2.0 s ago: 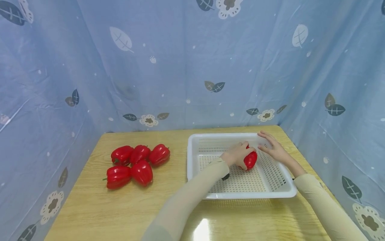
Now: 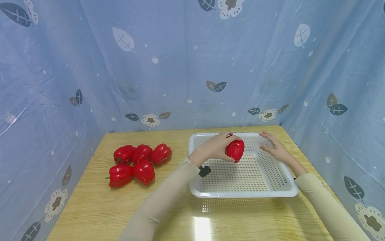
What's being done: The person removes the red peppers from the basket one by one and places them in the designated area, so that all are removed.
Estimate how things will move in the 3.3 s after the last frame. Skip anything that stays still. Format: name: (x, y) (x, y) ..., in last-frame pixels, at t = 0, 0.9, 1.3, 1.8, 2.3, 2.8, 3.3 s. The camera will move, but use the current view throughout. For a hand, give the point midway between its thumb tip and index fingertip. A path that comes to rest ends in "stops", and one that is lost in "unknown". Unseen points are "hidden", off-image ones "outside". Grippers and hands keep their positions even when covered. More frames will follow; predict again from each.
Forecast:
red bell pepper: (235, 149) (216, 145) (200, 143) (181, 146) (173, 159) (169, 167) (166, 171)
left hand: (239, 152) (219, 147) (202, 145) (183, 148) (175, 160) (172, 169) (169, 173)

